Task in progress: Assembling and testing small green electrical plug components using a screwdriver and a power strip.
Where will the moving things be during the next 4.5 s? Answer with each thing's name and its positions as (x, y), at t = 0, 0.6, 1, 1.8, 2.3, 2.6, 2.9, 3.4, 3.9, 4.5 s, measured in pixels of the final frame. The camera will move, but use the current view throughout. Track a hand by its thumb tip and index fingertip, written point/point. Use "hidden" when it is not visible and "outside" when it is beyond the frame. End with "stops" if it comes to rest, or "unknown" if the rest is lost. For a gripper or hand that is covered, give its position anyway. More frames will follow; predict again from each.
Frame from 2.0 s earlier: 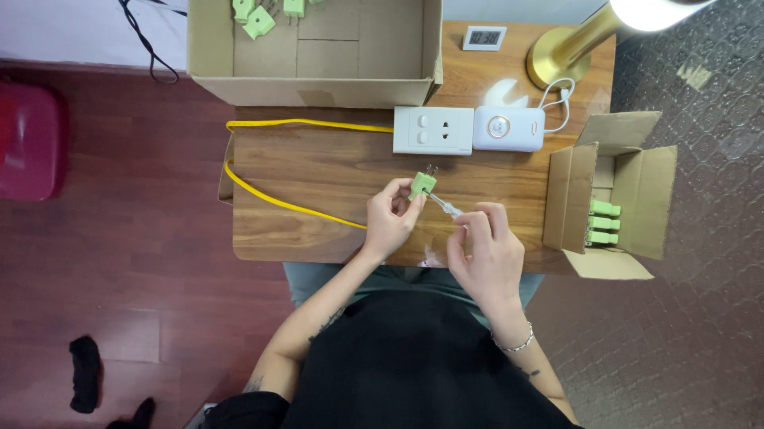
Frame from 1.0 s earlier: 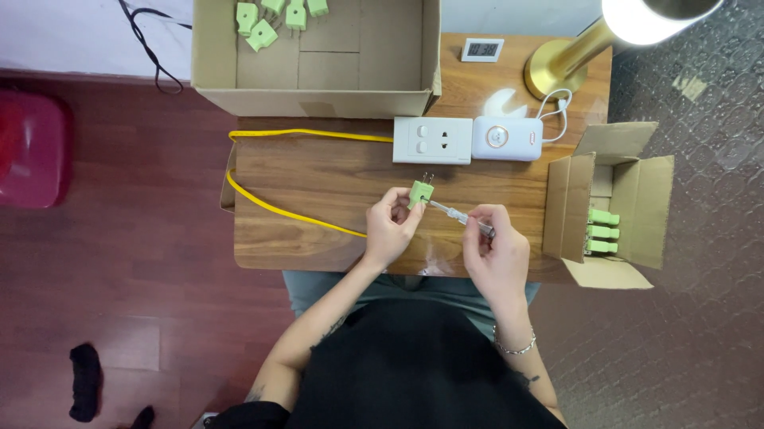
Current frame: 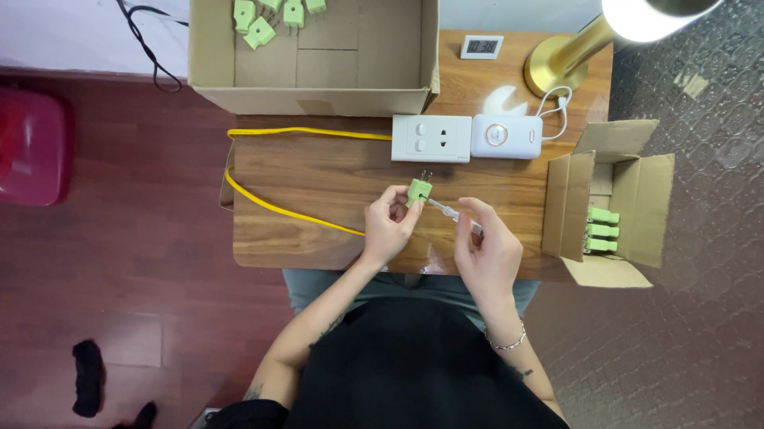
small green plug: (419, 191) (419, 190) (419, 191) (418, 191) (419, 190) (421, 192) (421, 189) (417, 188) (419, 189) (441, 180)
clear-handled screwdriver: (452, 214) (457, 213) (454, 218) (454, 222) (458, 223) (459, 222) (458, 218) (486, 218) (493, 202) (500, 215)
left hand: (418, 203)/(416, 195) (419, 202)/(417, 193) (418, 203)/(416, 195) (416, 203)/(417, 194) (417, 203)/(416, 193) (416, 203)/(417, 193) (417, 202)/(418, 193) (418, 199)/(414, 189) (421, 200)/(416, 189) (431, 207)/(432, 179)
right hand: (464, 215)/(458, 202) (462, 221)/(468, 218) (459, 211)/(478, 231) (458, 219)/(473, 234) (460, 229)/(467, 227) (459, 224)/(470, 227) (459, 221)/(470, 230) (492, 219)/(497, 217) (499, 217)/(509, 212) (432, 194)/(427, 192)

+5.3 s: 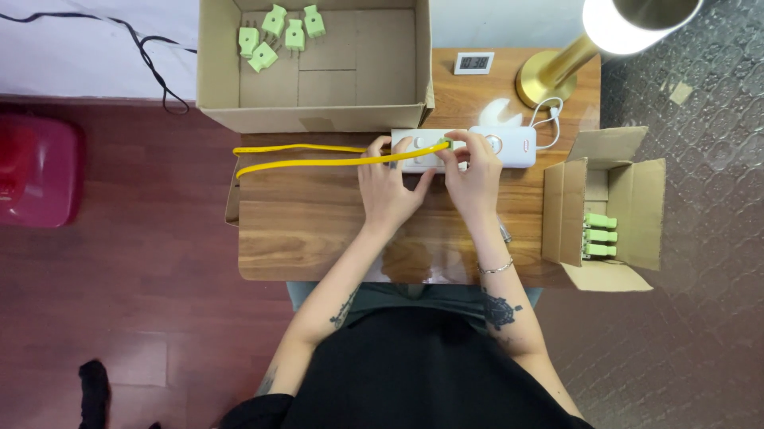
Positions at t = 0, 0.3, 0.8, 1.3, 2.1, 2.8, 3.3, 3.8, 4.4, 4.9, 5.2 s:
left hand: (433, 171)/(408, 140) (433, 170)/(410, 137) (432, 172)/(418, 142) (431, 171)/(415, 141) (422, 173)/(411, 162) (435, 170)/(407, 138) stops

